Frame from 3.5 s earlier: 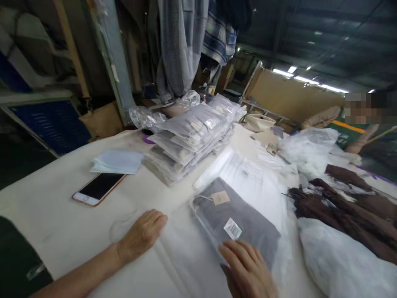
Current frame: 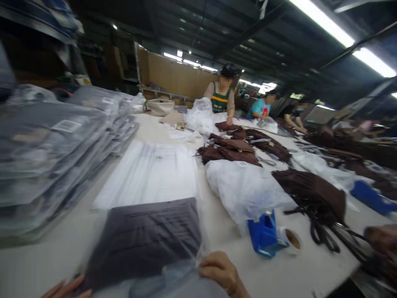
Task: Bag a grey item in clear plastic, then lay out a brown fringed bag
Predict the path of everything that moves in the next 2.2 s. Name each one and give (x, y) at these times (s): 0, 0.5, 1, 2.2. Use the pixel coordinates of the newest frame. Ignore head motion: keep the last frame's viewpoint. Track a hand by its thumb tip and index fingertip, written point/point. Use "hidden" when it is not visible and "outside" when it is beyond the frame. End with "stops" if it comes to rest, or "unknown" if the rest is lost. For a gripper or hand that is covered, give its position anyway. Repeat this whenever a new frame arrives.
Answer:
small clear plastic pouch: hidden hidden (209, 276) (187, 277)
right hand: (208, 282)/(201, 278) (241, 228)/(241, 225) (218, 262)/(212, 265) (216, 253)/(215, 265)

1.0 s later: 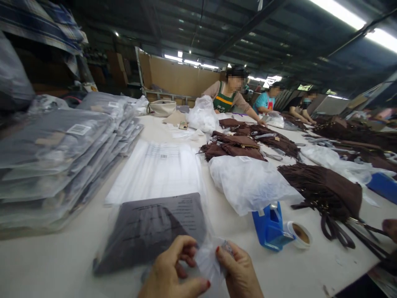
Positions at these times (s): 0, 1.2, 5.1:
small clear plastic pouch: (210, 261) (188, 261) hidden
left hand: (203, 277)/(198, 261) (174, 247)/(165, 256) outside
right hand: (217, 249)/(212, 252) (215, 240)/(216, 252) unknown

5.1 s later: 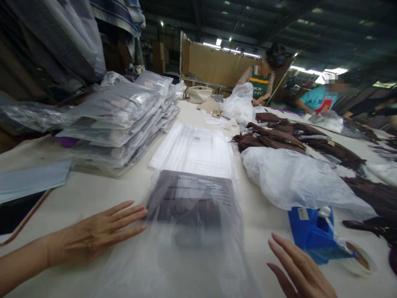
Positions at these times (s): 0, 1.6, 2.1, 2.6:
left hand: (116, 234)/(146, 232) (132, 231)/(139, 232) (140, 208)/(138, 216) unknown

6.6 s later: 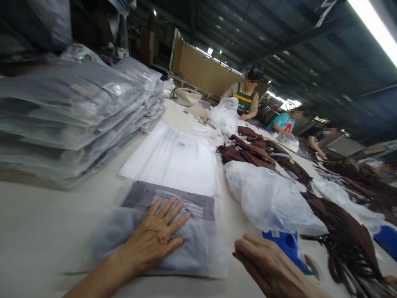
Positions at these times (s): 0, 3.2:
left hand: (182, 240)/(192, 215) (128, 220)/(135, 198)
right hand: (240, 256)/(246, 269) (164, 239)/(170, 248)

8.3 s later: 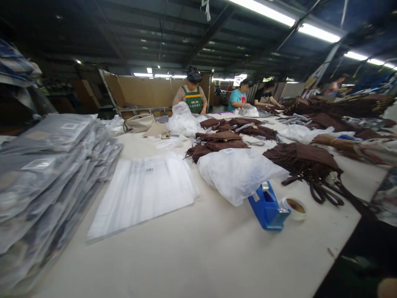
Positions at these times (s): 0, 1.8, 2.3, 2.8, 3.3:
brown fringed bag: (219, 137) (216, 135) (222, 119) (143, 147) outside

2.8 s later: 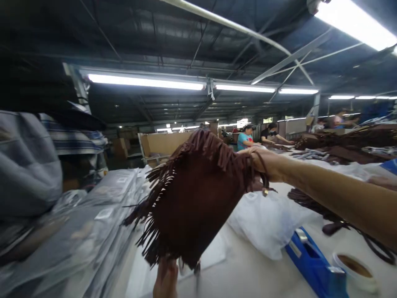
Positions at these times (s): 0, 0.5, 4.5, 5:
brown fringed bag: (192, 199) outside outside outside
left hand: (174, 256)/(174, 246) outside outside outside
right hand: (228, 165)/(228, 169) outside outside unknown

